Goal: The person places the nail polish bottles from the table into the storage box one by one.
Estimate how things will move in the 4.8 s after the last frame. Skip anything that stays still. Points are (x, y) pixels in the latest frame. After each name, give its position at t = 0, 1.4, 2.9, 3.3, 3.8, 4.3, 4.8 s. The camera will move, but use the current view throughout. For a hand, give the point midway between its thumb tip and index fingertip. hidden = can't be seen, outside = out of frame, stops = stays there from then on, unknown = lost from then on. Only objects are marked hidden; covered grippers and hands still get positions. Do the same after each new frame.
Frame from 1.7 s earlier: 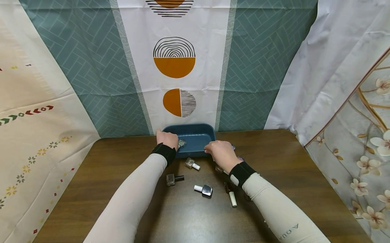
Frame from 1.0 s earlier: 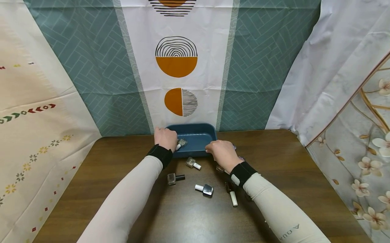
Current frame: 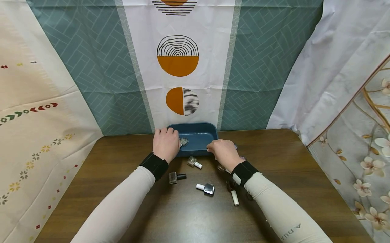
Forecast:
left hand: (174, 137) (177, 149) (177, 174) (175, 175) (173, 177) stops

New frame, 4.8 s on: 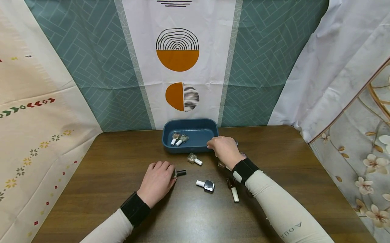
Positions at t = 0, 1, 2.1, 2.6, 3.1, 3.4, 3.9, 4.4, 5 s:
brown nail polish bottle with black cap: (179, 173) (178, 173) (179, 167) (179, 160) (180, 152) (180, 148) (182, 142) (184, 136) (186, 133)
left hand: (172, 175) (172, 175) (172, 170) (172, 163) (173, 155) (173, 151) (176, 144) (178, 140) (180, 138)

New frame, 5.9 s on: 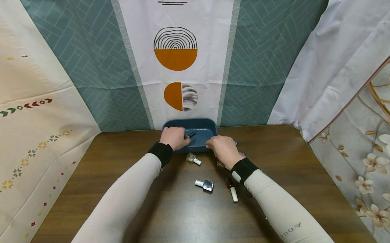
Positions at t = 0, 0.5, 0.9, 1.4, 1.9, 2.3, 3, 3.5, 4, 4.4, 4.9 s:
left hand: (183, 141) (184, 144) (184, 145) (184, 144) (184, 145) (183, 144) (179, 139) (179, 140) (182, 146) (186, 155) (191, 164)

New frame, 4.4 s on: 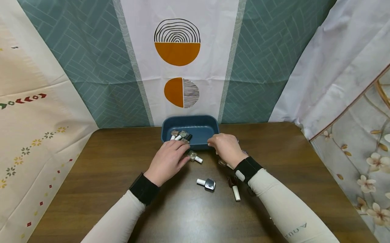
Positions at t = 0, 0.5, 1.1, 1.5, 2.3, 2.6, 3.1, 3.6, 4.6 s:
left hand: (187, 153) (193, 163) (198, 178) (201, 184) (200, 186) (199, 186) (200, 187) (200, 187) (197, 179)

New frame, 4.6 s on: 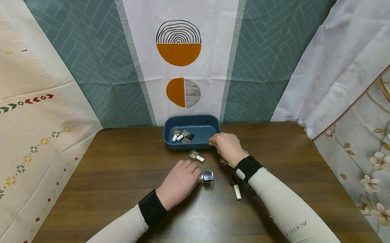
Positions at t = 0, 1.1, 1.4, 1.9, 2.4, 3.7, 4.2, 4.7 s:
dark nail polish bottle with white cap: (206, 176) (197, 149) (196, 142) (196, 136) (193, 132) (192, 127) stops
left hand: (198, 178) (189, 152) (188, 145) (188, 138) (186, 134) (185, 130) stops

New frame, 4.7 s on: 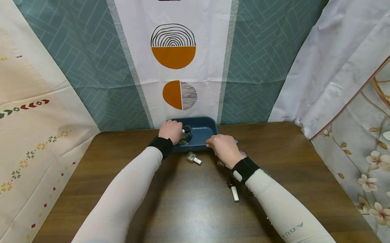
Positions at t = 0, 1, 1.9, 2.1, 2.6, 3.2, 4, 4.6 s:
left hand: (179, 131) (178, 131) (176, 131) (176, 131) (175, 129) (177, 131) (184, 138) (190, 151)

